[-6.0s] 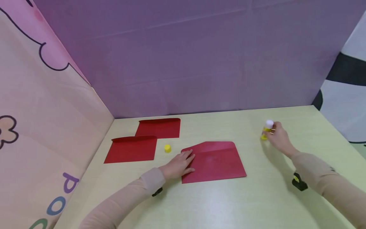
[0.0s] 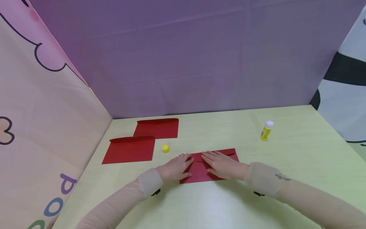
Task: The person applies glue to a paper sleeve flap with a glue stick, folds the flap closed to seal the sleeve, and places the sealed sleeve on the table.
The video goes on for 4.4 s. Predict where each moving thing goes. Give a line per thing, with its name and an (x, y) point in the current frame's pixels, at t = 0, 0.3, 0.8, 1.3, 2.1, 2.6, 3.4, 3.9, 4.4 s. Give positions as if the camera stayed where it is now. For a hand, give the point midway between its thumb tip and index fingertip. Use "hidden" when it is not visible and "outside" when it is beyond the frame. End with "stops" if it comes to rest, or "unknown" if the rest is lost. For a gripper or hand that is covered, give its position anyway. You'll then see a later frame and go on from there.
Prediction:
right hand: (206, 165) (200, 167) (200, 169) (210, 168) (216, 168) (213, 169) unknown

